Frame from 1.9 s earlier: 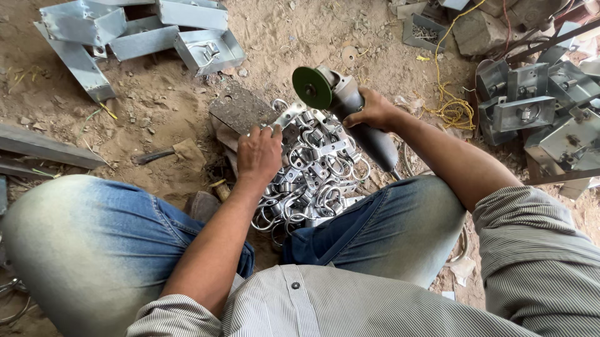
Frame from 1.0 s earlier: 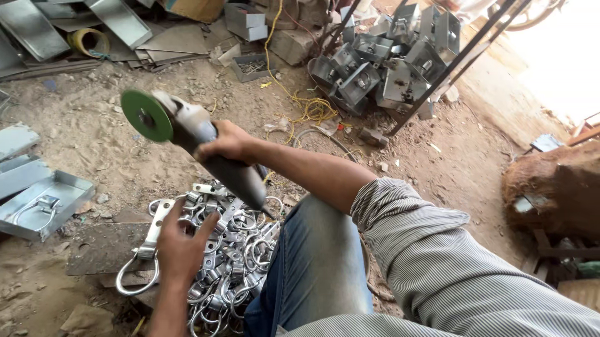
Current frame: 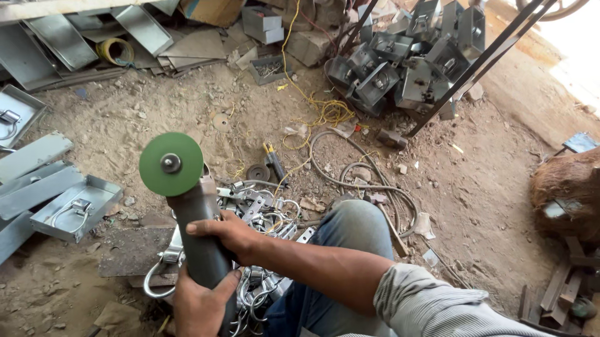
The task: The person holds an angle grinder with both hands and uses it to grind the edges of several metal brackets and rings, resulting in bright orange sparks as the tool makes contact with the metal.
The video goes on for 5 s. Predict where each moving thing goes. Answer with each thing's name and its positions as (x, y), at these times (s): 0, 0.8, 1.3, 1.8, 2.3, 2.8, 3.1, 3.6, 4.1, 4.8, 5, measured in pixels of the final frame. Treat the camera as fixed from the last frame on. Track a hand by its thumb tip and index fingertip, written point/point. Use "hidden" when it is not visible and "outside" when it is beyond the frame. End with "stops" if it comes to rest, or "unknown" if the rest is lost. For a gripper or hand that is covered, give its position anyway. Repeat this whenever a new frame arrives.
left hand: (237, 273)/(210, 260) (231, 281)/(213, 257) (232, 280)/(210, 256) (232, 278)/(208, 253) (227, 266)/(205, 244) (230, 276)/(211, 256) (234, 277)/(213, 260) (235, 281)/(210, 267) (230, 282)/(204, 264) stops

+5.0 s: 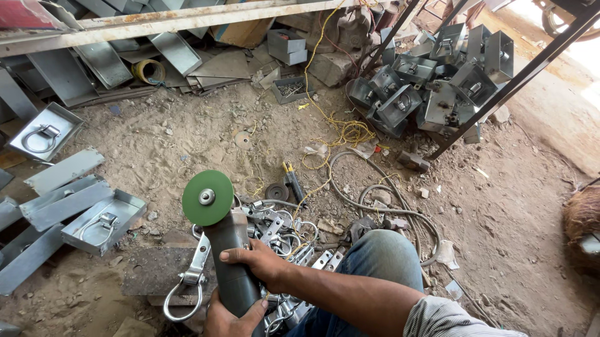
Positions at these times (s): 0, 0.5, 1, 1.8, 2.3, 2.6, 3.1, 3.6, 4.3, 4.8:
angle grinder with green disc: (228, 247) (227, 249) (226, 246) (225, 245) (227, 244) (228, 245) (233, 246) (225, 235) (232, 219) (224, 216)
left hand: (262, 302)/(235, 284) (259, 300)/(235, 283) (258, 298)/(235, 282) (257, 297)/(234, 281) (259, 297)/(235, 284) (259, 298)/(235, 285) (259, 290)/(232, 270) (252, 287)/(228, 268) (259, 290)/(245, 252) (253, 281)/(244, 251)
right hand: (225, 257)/(224, 256) (222, 257)/(224, 256) (222, 255)/(222, 252) (222, 254)/(222, 251) (222, 253)/(224, 250) (223, 253)/(223, 251) (228, 252)/(227, 249) (222, 246)/(222, 243) (242, 231)/(233, 217) (245, 222)/(232, 203)

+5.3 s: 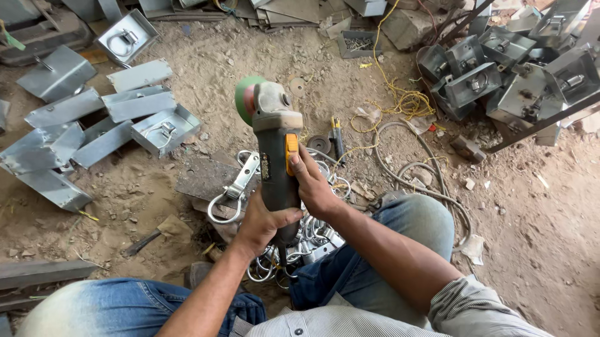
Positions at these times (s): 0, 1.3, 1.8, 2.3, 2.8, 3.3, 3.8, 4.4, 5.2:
angle grinder with green disc: (277, 152) (318, 131) (307, 151) (307, 156) (305, 147) (329, 155) (324, 150) (317, 151) (312, 155)
steel bracket with ring: (237, 186) (239, 180) (241, 177) (240, 178) (238, 174) (255, 181) (248, 178) stops
left hand: (298, 214)/(292, 189) (254, 204)/(230, 173) (247, 198)/(230, 177) (252, 190)/(229, 179) (252, 192)/(226, 171) (259, 209)/(237, 181) (252, 206)/(235, 181) (253, 204)/(231, 182) (254, 193)/(233, 182)
right hand: (295, 156)/(289, 141) (315, 145)/(316, 124) (307, 161)/(307, 139) (307, 166)/(306, 145) (304, 160)/(311, 129) (319, 162)/(318, 139) (318, 161)/(319, 139) (311, 157)/(309, 134) (311, 167)/(309, 147)

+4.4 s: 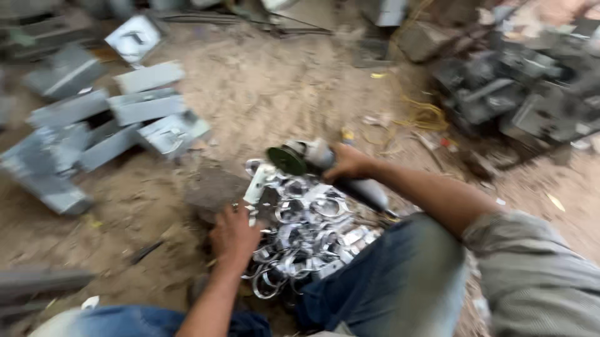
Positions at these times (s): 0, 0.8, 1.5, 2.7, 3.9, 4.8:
angle grinder with green disc: (328, 168) (323, 172) (321, 169) (321, 169) (311, 161) (302, 155)
left hand: (260, 220)/(239, 197) (262, 209)/(241, 196) stops
right hand: (323, 175)/(321, 150) (322, 185)/(320, 163) (320, 182)/(317, 161) (321, 182)/(321, 156) (310, 175)/(310, 154) (304, 171)/(303, 147)

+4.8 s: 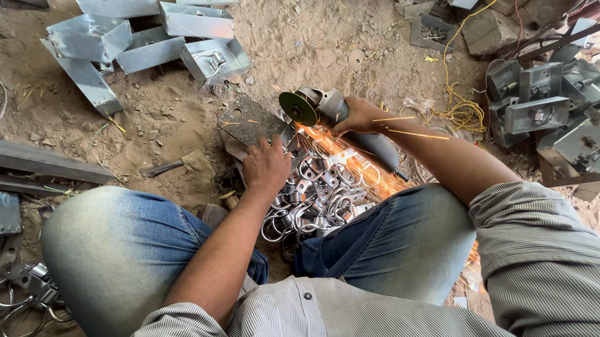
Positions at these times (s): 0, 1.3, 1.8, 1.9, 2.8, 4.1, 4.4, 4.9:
angle grinder with green disc: (340, 118) (340, 120) (345, 123) (347, 124) (351, 127) (341, 120) (352, 126) (343, 119)
right hand: (338, 134)/(342, 110) (338, 133)/(342, 108) (343, 137)/(348, 112) (345, 139)/(350, 114) (348, 143)/(356, 116) (340, 135)/(345, 110) (350, 141)/(355, 117) (341, 135)/(345, 111)

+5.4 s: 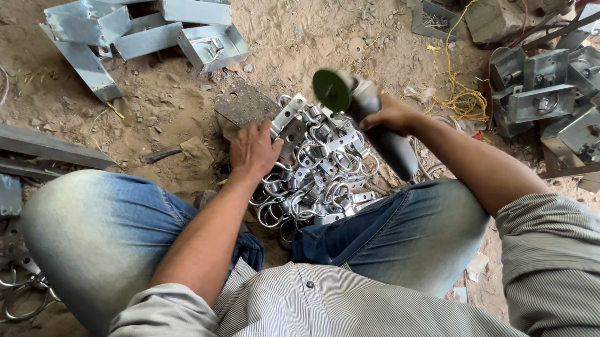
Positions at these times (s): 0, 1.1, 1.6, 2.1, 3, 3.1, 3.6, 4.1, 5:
angle grinder with green disc: (368, 114) (437, 95) (435, 100) (436, 89) (428, 98) (428, 100) (430, 109) (430, 113) (426, 100)
steel bracket with ring: (279, 124) (267, 143) (254, 144) outside hidden hidden hidden hidden hidden
steel bracket with ring: hidden hidden hidden hidden hidden hidden hidden (318, 168) (262, 119)
left hand: (282, 142)/(267, 121) (263, 175)/(266, 154) (222, 168)/(264, 154) (25, 200)/outside (154, 157)/(148, 126) (263, 173)/(254, 146) (307, 184)/(313, 170) (317, 186)/(315, 180) (239, 125)/(241, 123)
right hand: (365, 127)/(365, 106) (428, 93)/(429, 87) (423, 100)/(428, 95) (424, 89)/(430, 90) (418, 94)/(421, 95) (417, 94)/(421, 96) (421, 105)/(427, 101) (419, 108)/(428, 102) (414, 95)/(420, 91)

